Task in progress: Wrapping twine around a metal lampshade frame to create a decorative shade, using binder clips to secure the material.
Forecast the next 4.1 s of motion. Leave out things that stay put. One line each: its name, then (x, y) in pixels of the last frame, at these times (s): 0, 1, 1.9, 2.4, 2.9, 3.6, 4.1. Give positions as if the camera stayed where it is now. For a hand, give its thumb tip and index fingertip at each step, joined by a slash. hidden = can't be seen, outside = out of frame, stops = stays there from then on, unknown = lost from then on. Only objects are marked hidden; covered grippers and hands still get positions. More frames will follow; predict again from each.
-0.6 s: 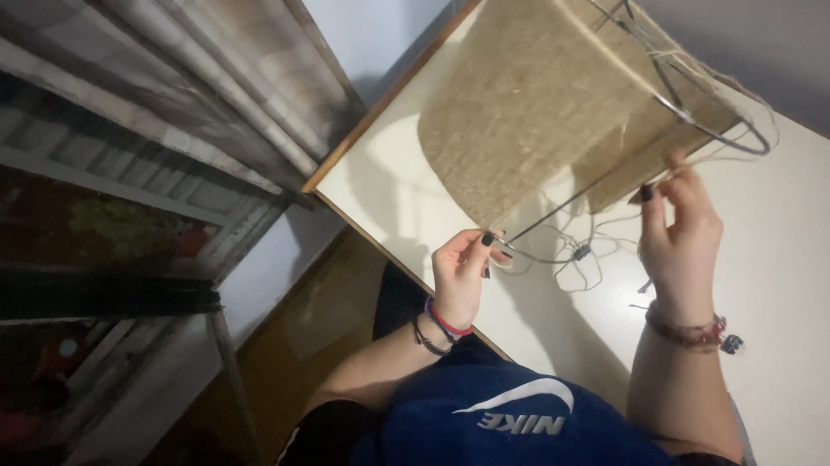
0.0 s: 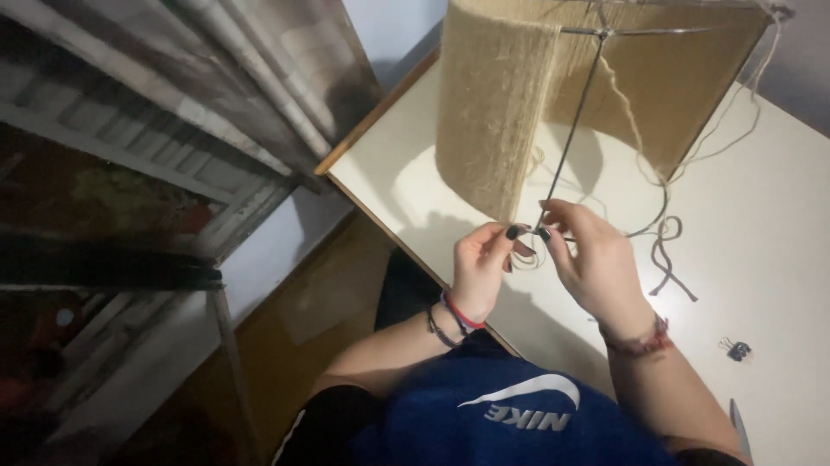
loose strand of jute twine: (628, 110) (615, 93) (613, 59) (614, 92) (622, 128) (587, 145) (601, 165)
left hand: (514, 230)/(524, 232) (511, 246)/(502, 248) (601, 81)/(587, 108) (612, 48)/(591, 81) (580, 206)/(600, 202) (519, 239)/(530, 247) (518, 249)/(528, 251)
right hand: (554, 230)/(551, 212) (560, 232)/(576, 244) (625, 89)/(589, 97) (625, 122)/(614, 138) (624, 105)/(627, 146) (636, 99)/(623, 123) (740, 122)/(745, 124)

